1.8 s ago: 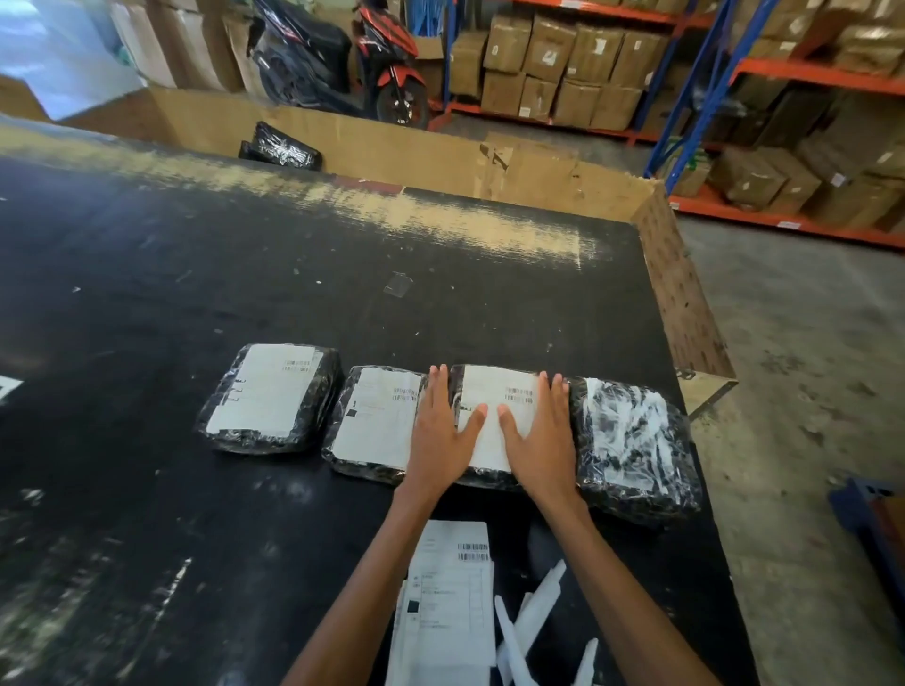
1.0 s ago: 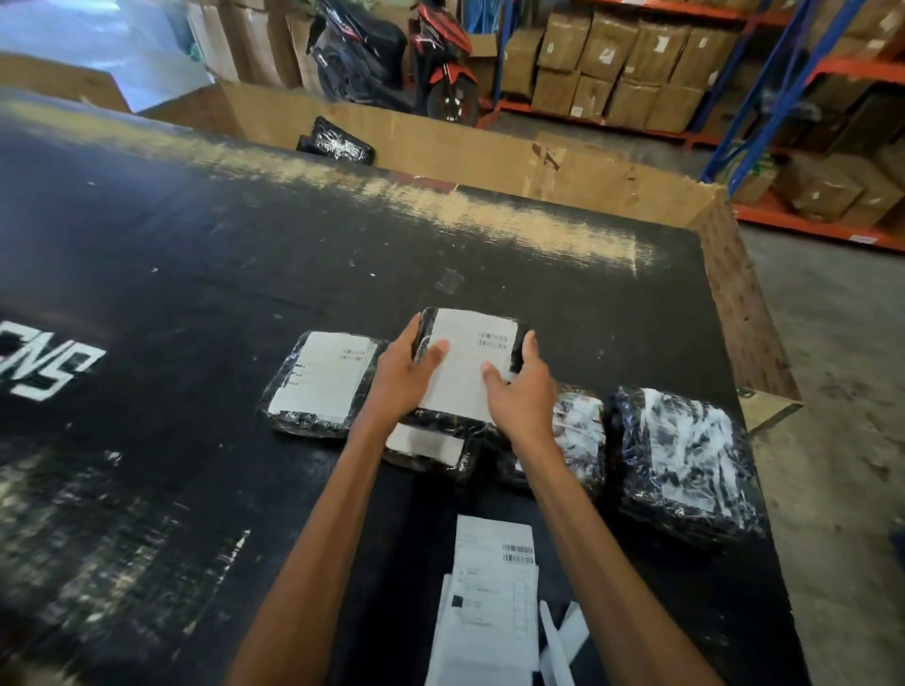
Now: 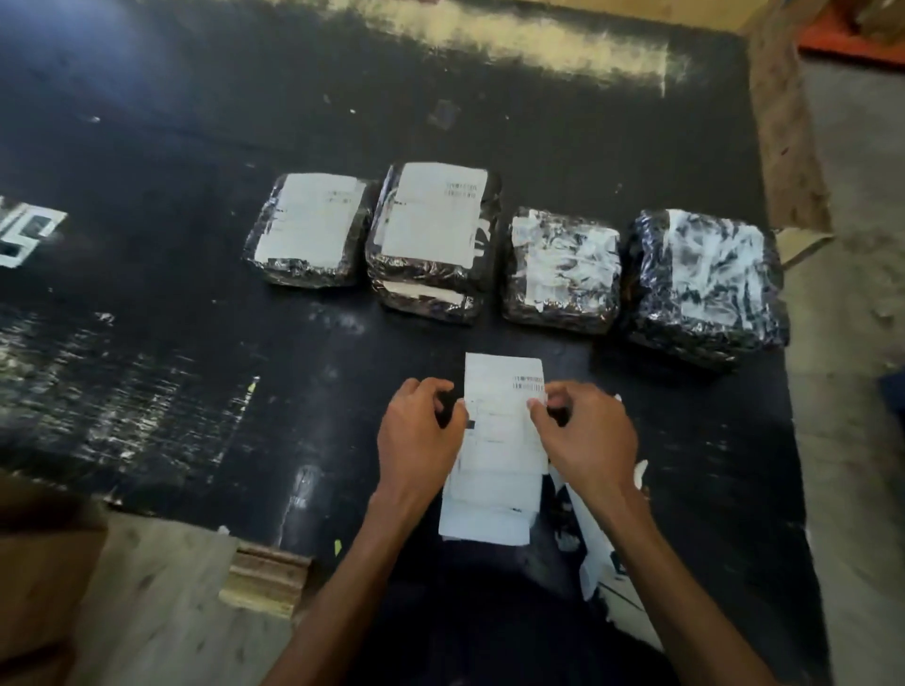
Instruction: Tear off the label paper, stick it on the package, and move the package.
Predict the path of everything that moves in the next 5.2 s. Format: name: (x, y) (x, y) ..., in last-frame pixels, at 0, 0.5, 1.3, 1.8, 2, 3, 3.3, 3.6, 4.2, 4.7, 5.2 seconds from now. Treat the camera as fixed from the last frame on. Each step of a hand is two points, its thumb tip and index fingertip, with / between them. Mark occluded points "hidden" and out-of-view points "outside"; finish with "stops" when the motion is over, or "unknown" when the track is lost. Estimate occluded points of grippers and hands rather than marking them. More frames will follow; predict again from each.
white barcode label: (505, 412) (503, 409) (529, 400) (538, 336) (542, 301) (576, 309) (590, 309) (587, 307) (635, 351) (646, 366) (619, 315)
left hand: (457, 399)/(449, 385) (485, 406)/(464, 392) (470, 403)/(455, 411) (524, 331)/(526, 313) (525, 288)/(528, 273) (558, 293)/(568, 288) (574, 317)/(592, 323) (571, 312)/(585, 315) (608, 316)/(581, 282) (663, 322)/(671, 317) (601, 284)/(614, 314)
right hand: (536, 397)/(543, 389) (532, 402)/(541, 408) (562, 390)/(567, 394) (589, 347)/(583, 348) (613, 343)/(601, 345) (652, 340)/(645, 347) (648, 333)/(637, 339) (649, 343)/(637, 342) (646, 334)/(666, 336) (667, 339)/(670, 336) (656, 348)/(664, 347)

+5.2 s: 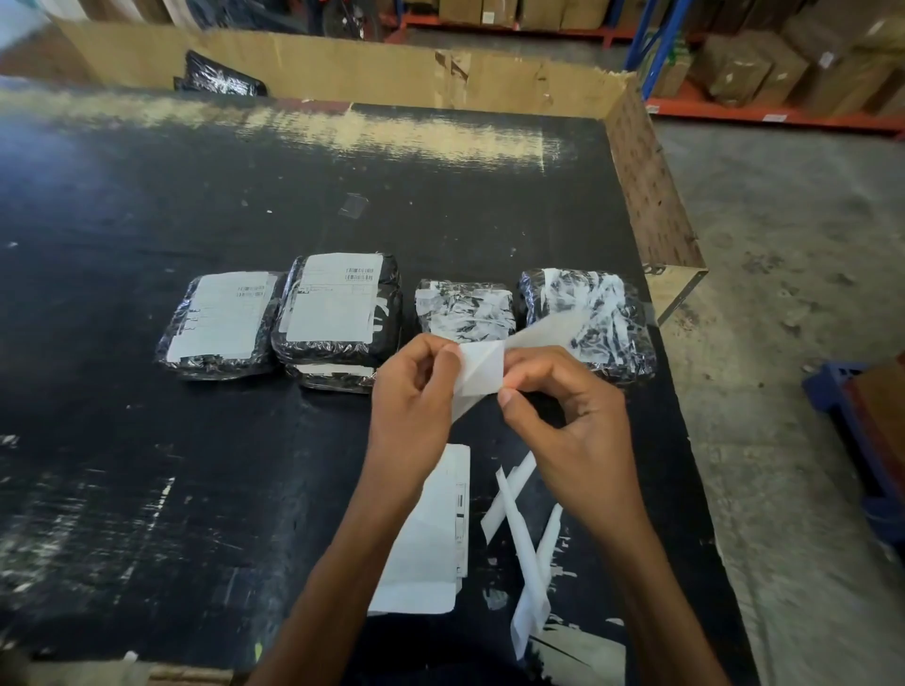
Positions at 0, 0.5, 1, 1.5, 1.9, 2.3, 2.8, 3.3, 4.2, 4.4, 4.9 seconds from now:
white barcode label: (478, 371) (433, 301) (452, 296) (478, 380) (512, 390) (524, 341) (586, 287) (623, 276) (584, 322) stops
white label backing paper: (549, 334) (520, 361) (714, 432) (498, 493) (557, 495) stops
left hand: (453, 347)/(469, 371) (407, 260)/(410, 288) (397, 229)/(403, 246) (415, 311)/(427, 339) (481, 351)/(481, 360) (519, 397)/(489, 365) (546, 281)/(538, 290) (580, 284)/(563, 238) (548, 318)/(548, 291) (551, 313)/(551, 286) (581, 306)/(565, 266)
right hand: (503, 397)/(502, 396) (596, 401)/(603, 412) (741, 409)/(711, 396) (508, 484)/(515, 483) (548, 342)/(503, 390) (547, 285)/(541, 286) (609, 248)/(610, 220) (656, 223)/(652, 196) (604, 288)/(617, 271) (622, 285)/(643, 252) (604, 294)/(619, 258)

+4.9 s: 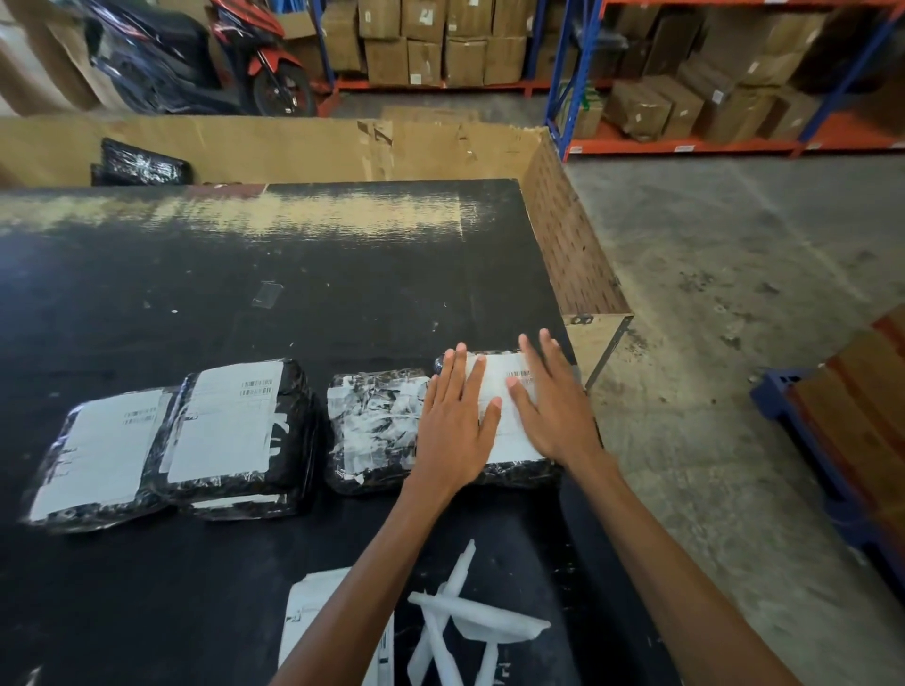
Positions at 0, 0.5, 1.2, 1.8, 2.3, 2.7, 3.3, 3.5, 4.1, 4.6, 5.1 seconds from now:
large black wrapped package: (502, 413) (500, 418) (285, 358) (76, 442) stops
white barcode label: (503, 406) (503, 406) (302, 343) (86, 428) (70, 430) stops
white faintly printed label: (332, 622) (332, 622) (332, 622) (332, 622) (332, 622) (332, 622) (323, 635) (334, 619) (357, 609) (369, 548) (394, 528)
white barcode label: hidden hidden hidden hidden hidden hidden hidden hidden outside (241, 641) outside
left hand: (492, 394)/(472, 351) (468, 393)/(434, 360) (237, 325)/(198, 279) (28, 422)/(4, 394) (25, 452)/(11, 406) (277, 621)/(268, 609) (286, 640)/(263, 629) (283, 622)/(268, 633) (284, 600)/(306, 616) (328, 609)/(334, 583) (328, 616)/(317, 585)
right hand: (515, 376)/(527, 335) (535, 390)/(558, 360) (324, 328)/(377, 273) (88, 427)/(134, 367) (133, 435)/(141, 374) (367, 588)/(370, 588) (342, 611)/(359, 598) (347, 589)/(369, 582) (376, 572)/(376, 571) (393, 561)/(395, 577) (421, 520)/(414, 535)

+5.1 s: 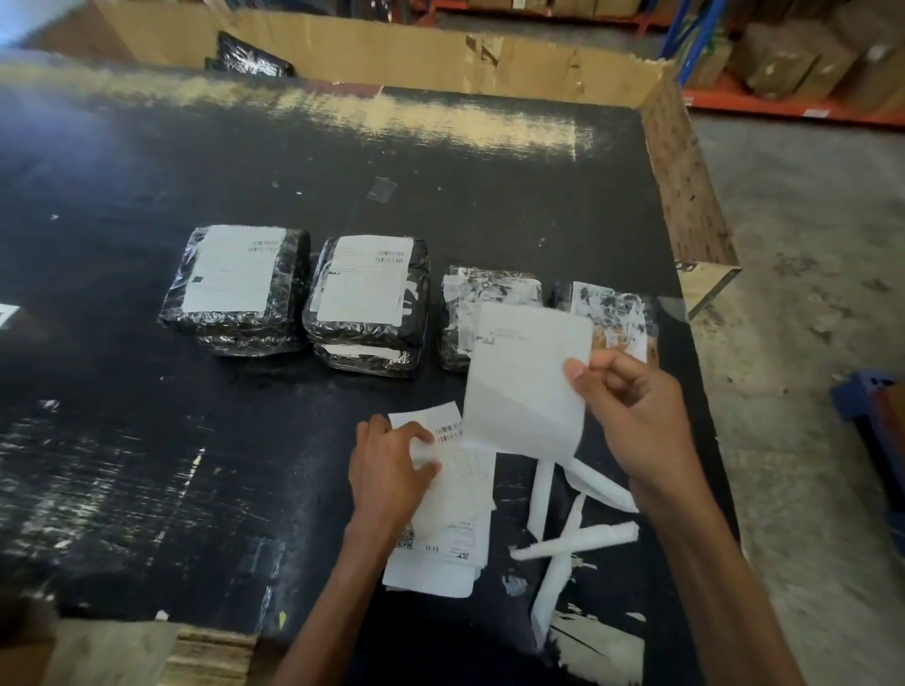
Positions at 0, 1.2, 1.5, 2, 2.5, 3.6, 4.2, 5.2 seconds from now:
white faintly printed label: (526, 380) (474, 309) (477, 302) (499, 321) (547, 368) (508, 268) (532, 317) (541, 278)
white barcode label: (450, 464) (444, 443) stops
white label backing paper: hidden hidden hidden hidden hidden (632, 309) (571, 440) (548, 482)
left hand: (437, 458)/(429, 432) (472, 294)/(459, 276) (473, 286)/(460, 270) (495, 319)/(488, 315) (551, 305)/(562, 311) (450, 238)/(458, 254) (464, 258)/(469, 272) (571, 382)/(530, 316)
right hand: (571, 363)/(565, 373) (544, 357)/(531, 358) (548, 360)/(538, 362) (547, 353)/(539, 352) (575, 318)/(564, 315) (731, 346)/(729, 364) (558, 452)/(578, 436) (559, 257)/(552, 258)

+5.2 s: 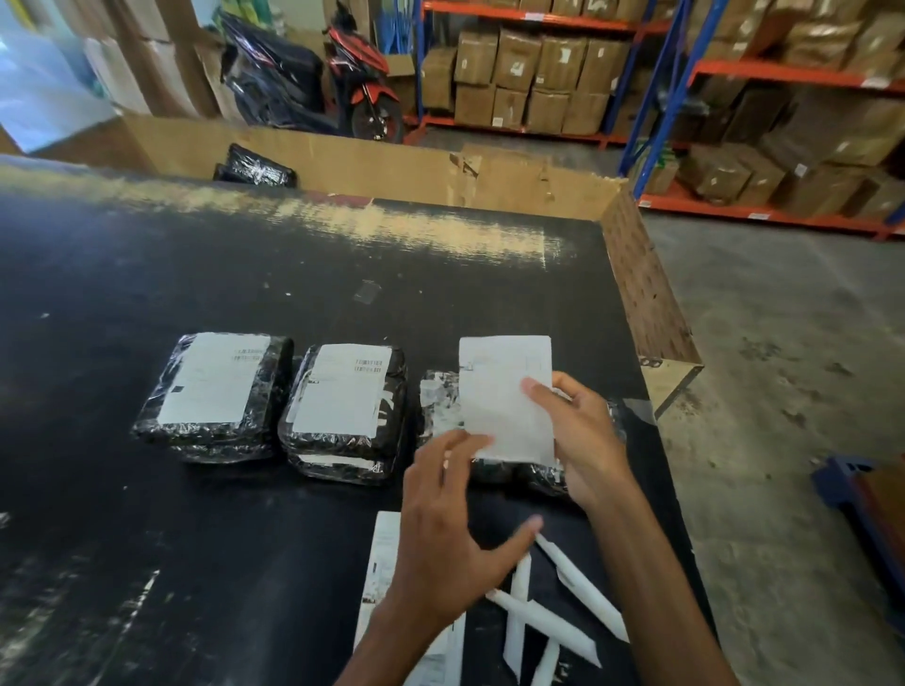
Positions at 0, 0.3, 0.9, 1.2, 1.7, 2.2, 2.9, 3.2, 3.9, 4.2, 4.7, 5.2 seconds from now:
small black wrapped package: (445, 407) (445, 407) (445, 407) (445, 407) (445, 407) (467, 403) (433, 326) (354, 357) (342, 370) stops
white faintly printed label: (506, 399) (487, 402) (470, 409) (470, 416) (470, 414) (469, 417) (441, 340) (363, 359) (344, 362) stops
white barcode label: (385, 566) (385, 566) (385, 566) (385, 566) (385, 566) (385, 566) (385, 566) (385, 566) (385, 566) (385, 566) (407, 566) (441, 515)
left hand: (535, 511)/(495, 442) (454, 420)/(457, 433) (451, 417)/(429, 396) (446, 426)/(419, 395) (461, 405)/(446, 373) (448, 414)/(420, 383) (401, 325)/(386, 276) (321, 347)/(312, 312) (325, 448)/(322, 411) (380, 577)/(355, 546) (375, 563)/(369, 550) (423, 530)/(427, 511)
right hand: (522, 382)/(516, 382) (506, 383)/(497, 379) (488, 393)/(503, 407) (494, 399)/(515, 371) (483, 398)/(489, 371) (490, 400)/(519, 379) (473, 325)/(505, 302) (393, 340)/(424, 316) (445, 441)/(459, 415) (459, 556)/(453, 558) (437, 546)/(443, 546) (476, 518)/(471, 525)

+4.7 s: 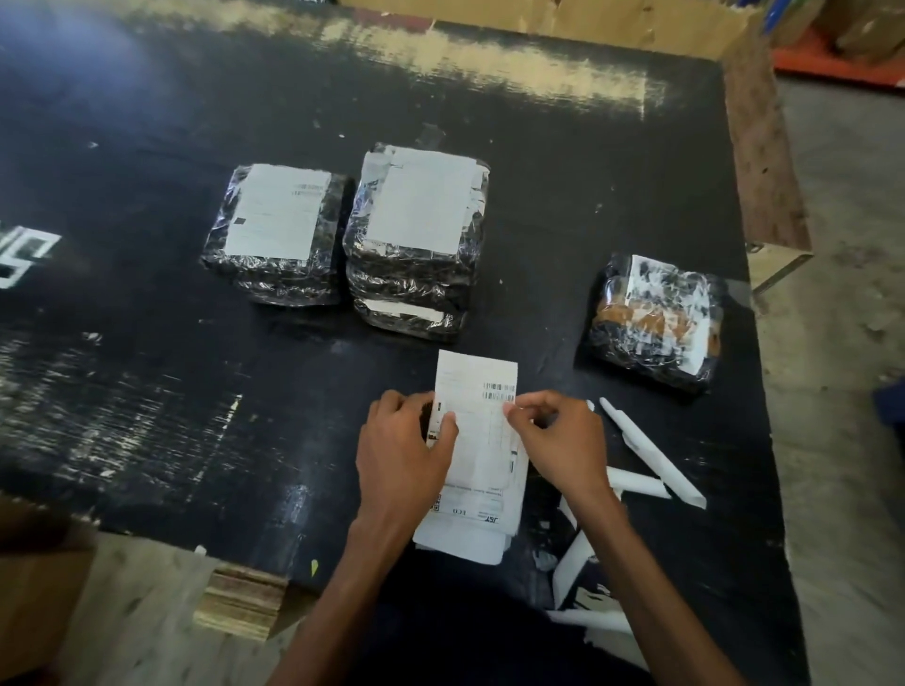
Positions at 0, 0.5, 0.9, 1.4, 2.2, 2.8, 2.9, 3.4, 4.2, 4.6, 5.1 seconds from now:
white barcode label: (474, 419) (515, 372) (564, 270) (584, 253) (587, 251) (616, 332) (627, 340) (601, 307) (577, 250) (552, 293) (584, 326)
white label backing paper: hidden hidden hidden hidden hidden hidden hidden (814, 227) outside (603, 467) (584, 402)
left hand: (448, 409)/(441, 398) (504, 381)/(507, 364) (570, 268)/(569, 246) (595, 247)/(599, 220) (594, 245)/(595, 226) (676, 260)/(690, 252) (682, 269)/(693, 251) (624, 254)/(639, 268) (540, 179)/(544, 194) (538, 230)/(545, 243) (598, 278)/(603, 288)
right hand: (509, 401)/(513, 403) (563, 374)/(555, 381) (661, 346)/(640, 351) (675, 326)/(661, 333) (664, 325)/(660, 324) (687, 287)/(687, 279) (690, 284)/(695, 278) (674, 294)/(682, 290) outside (598, 419)/(617, 425) (696, 292)/(633, 327)

